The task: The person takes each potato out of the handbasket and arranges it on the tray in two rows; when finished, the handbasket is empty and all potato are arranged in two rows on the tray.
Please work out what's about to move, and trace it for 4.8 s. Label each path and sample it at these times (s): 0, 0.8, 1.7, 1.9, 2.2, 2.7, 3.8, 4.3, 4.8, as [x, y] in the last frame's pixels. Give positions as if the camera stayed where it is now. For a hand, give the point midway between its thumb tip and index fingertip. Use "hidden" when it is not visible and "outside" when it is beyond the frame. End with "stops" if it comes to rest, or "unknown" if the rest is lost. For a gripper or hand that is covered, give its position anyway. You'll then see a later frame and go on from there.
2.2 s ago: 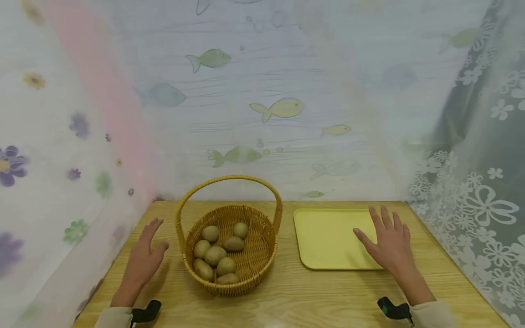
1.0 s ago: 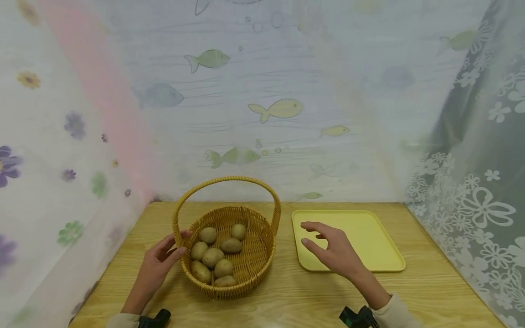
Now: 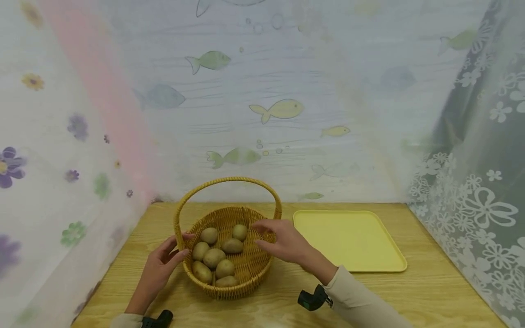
small round potato: [240, 232] [240, 232] [239, 233] [239, 233] [238, 234] [236, 230] [237, 232] [244, 234] [251, 233]
right hand: [250, 234] [235, 217] [230, 223] [233, 226] [233, 231] [232, 226] [231, 228] [238, 230] [246, 229]

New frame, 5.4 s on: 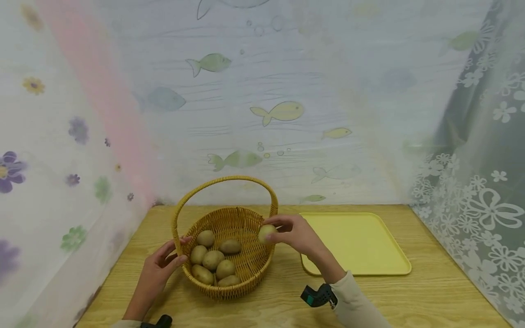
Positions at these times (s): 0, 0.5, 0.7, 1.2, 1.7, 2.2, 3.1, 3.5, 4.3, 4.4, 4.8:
small round potato: [267, 234] [279, 227] [284, 224] [296, 218] [302, 216] [305, 219] [306, 223] stops
right hand: [262, 229] [276, 223] [281, 221] [293, 214] [300, 212] [304, 215] [304, 218] [307, 216] [301, 202] [301, 201] [289, 203]

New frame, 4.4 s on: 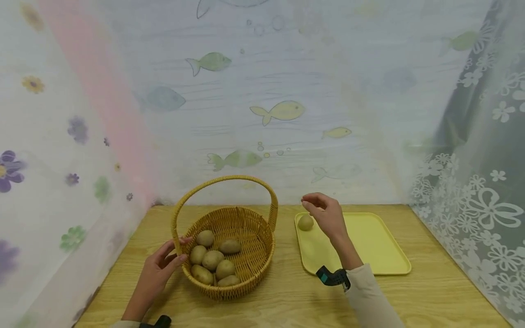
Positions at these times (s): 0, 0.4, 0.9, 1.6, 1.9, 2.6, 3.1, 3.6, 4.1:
right hand: [301, 201] [289, 203] [259, 214] [230, 220] [225, 220] [222, 232] [224, 237] stops

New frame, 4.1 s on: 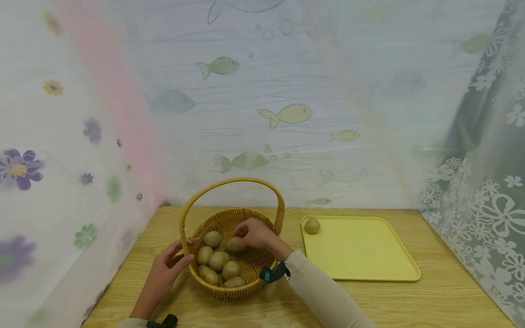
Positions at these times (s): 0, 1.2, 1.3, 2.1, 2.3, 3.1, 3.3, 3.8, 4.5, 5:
oblong brown potato: [236, 244] [235, 233] [236, 233] [240, 231] [244, 231] [260, 235] [266, 235] [283, 231] [304, 220] [317, 217]
right hand: [231, 242] [232, 232] [233, 232] [237, 231] [240, 230] [257, 233] [264, 233] [280, 229] [301, 220] [315, 216]

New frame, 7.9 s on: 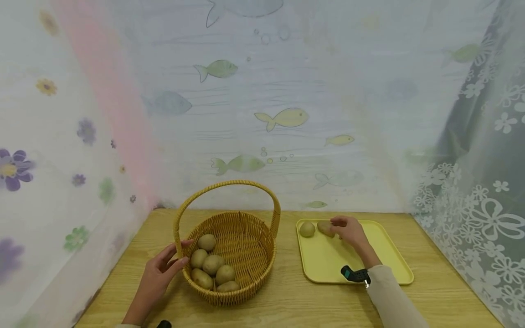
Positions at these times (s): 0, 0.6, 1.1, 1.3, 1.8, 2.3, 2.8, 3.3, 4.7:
right hand: [327, 225] [318, 218] [297, 230] [288, 232] [261, 234] [240, 233] [229, 226] [216, 225] [206, 244]

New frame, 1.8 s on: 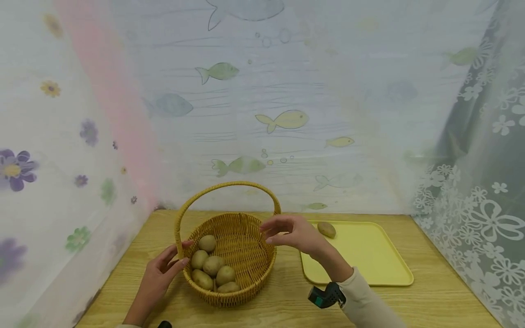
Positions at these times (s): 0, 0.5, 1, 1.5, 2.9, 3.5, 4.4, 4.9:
round tan potato: [208, 243] [208, 243] [208, 243] [208, 243] [211, 245] [211, 238] [215, 232] [219, 231]
right hand: [262, 235] [241, 234] [230, 226] [217, 225] [207, 244] [207, 238] [210, 232] [214, 230]

